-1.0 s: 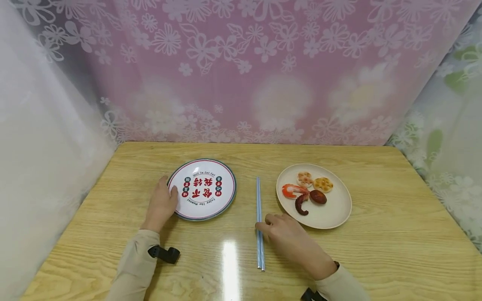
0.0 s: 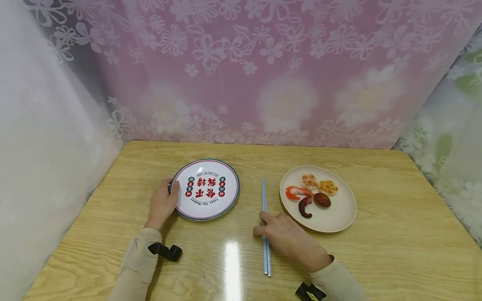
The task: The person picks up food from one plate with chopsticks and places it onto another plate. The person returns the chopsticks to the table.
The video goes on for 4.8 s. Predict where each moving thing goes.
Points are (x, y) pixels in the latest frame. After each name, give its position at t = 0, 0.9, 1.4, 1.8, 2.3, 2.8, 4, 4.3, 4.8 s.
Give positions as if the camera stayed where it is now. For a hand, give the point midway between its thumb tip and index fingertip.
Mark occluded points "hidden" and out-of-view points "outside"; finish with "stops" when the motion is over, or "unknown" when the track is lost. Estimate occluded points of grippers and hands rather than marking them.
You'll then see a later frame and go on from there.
pair of light blue chopsticks: (266, 227) (257, 234) (256, 233) (262, 233) (307, 208) (371, 198) (380, 193) (379, 192) (356, 198)
right hand: (265, 235) (262, 236) (258, 237) (262, 234) (292, 200) (349, 195) (358, 188) (360, 184) (340, 195)

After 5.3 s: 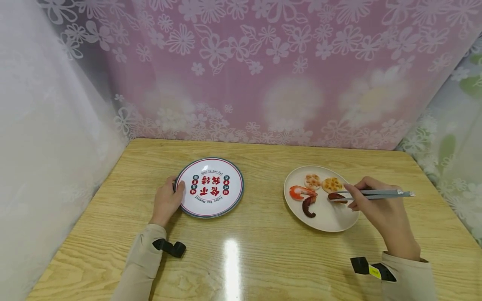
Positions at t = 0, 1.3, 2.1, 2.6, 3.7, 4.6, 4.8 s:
pair of light blue chopsticks: (372, 196) (384, 193) (381, 192) (375, 190) (369, 191) (362, 190) (357, 192)
brown oval mushroom: (337, 198) (345, 196) (342, 191) (336, 187) (329, 183) (323, 180) (317, 180)
right hand: (353, 191) (366, 185) (364, 185) (357, 180) (351, 181) (345, 180) (340, 181)

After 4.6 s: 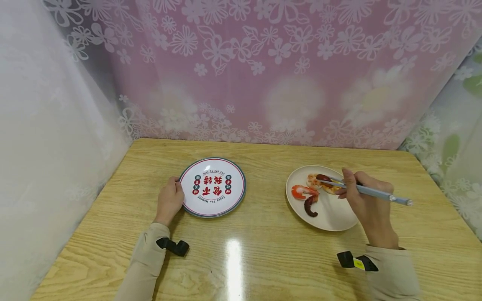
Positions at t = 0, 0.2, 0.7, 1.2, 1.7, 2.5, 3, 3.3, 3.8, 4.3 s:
pair of light blue chopsticks: (364, 190) (359, 191) (344, 196) (328, 201) (314, 204) (296, 205) (287, 204) (281, 202) (268, 197) (257, 191)
brown oval mushroom: (325, 180) (319, 179) (306, 180) (293, 182) (282, 184) (264, 184) (256, 183) (251, 183) (239, 180) (228, 176)
right hand: (347, 179) (342, 181) (328, 184) (314, 190) (300, 193) (282, 194) (274, 193) (267, 193) (256, 189) (246, 182)

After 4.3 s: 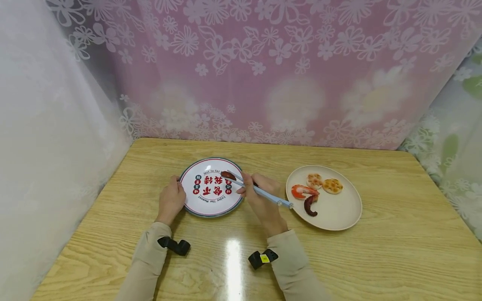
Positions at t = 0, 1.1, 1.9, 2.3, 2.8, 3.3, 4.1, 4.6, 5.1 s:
pair of light blue chopsticks: (258, 191) (225, 197) (235, 189) (255, 182) (284, 176) (314, 179) (355, 191) (365, 195) (369, 195)
brown oval mushroom: (228, 176) (206, 179) stops
right hand: (247, 182) (215, 189) (226, 183) (244, 173) (274, 167) (304, 165) (347, 174) (368, 181) (371, 182)

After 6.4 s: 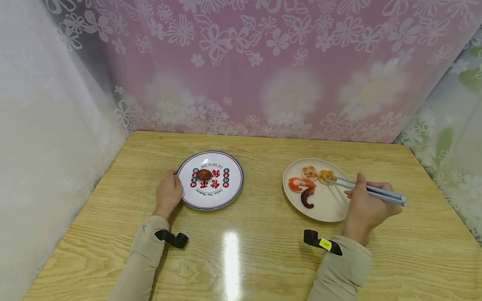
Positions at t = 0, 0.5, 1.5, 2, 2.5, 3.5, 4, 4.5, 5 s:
pair of light blue chopsticks: (364, 189) (361, 188) (360, 187) (356, 186) (347, 183) (324, 175) (323, 175) (317, 173) (308, 171)
yellow lotus root slice: (327, 176) (325, 174) (321, 167) (312, 161) (304, 160) (282, 156) (278, 155) (273, 154) (265, 153)
right hand: (367, 179) (369, 178) (368, 178) (365, 174) (356, 171) (329, 163) (328, 161) (323, 160) (312, 158)

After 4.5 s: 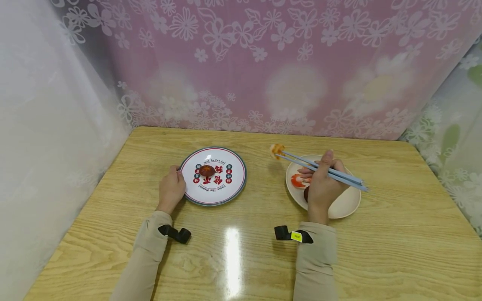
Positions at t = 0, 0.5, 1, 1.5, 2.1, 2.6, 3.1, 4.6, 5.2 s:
pair of light blue chopsticks: (321, 170) (312, 168) (282, 165) (268, 167) (256, 171) (254, 171) (254, 169) (315, 165) (325, 167)
yellow lotus root slice: (276, 150) (268, 150) (242, 151) (230, 157) (223, 163) stops
right hand: (327, 157) (316, 155) (285, 156) (268, 159) (257, 164) (252, 162) (255, 160) (315, 154) (327, 157)

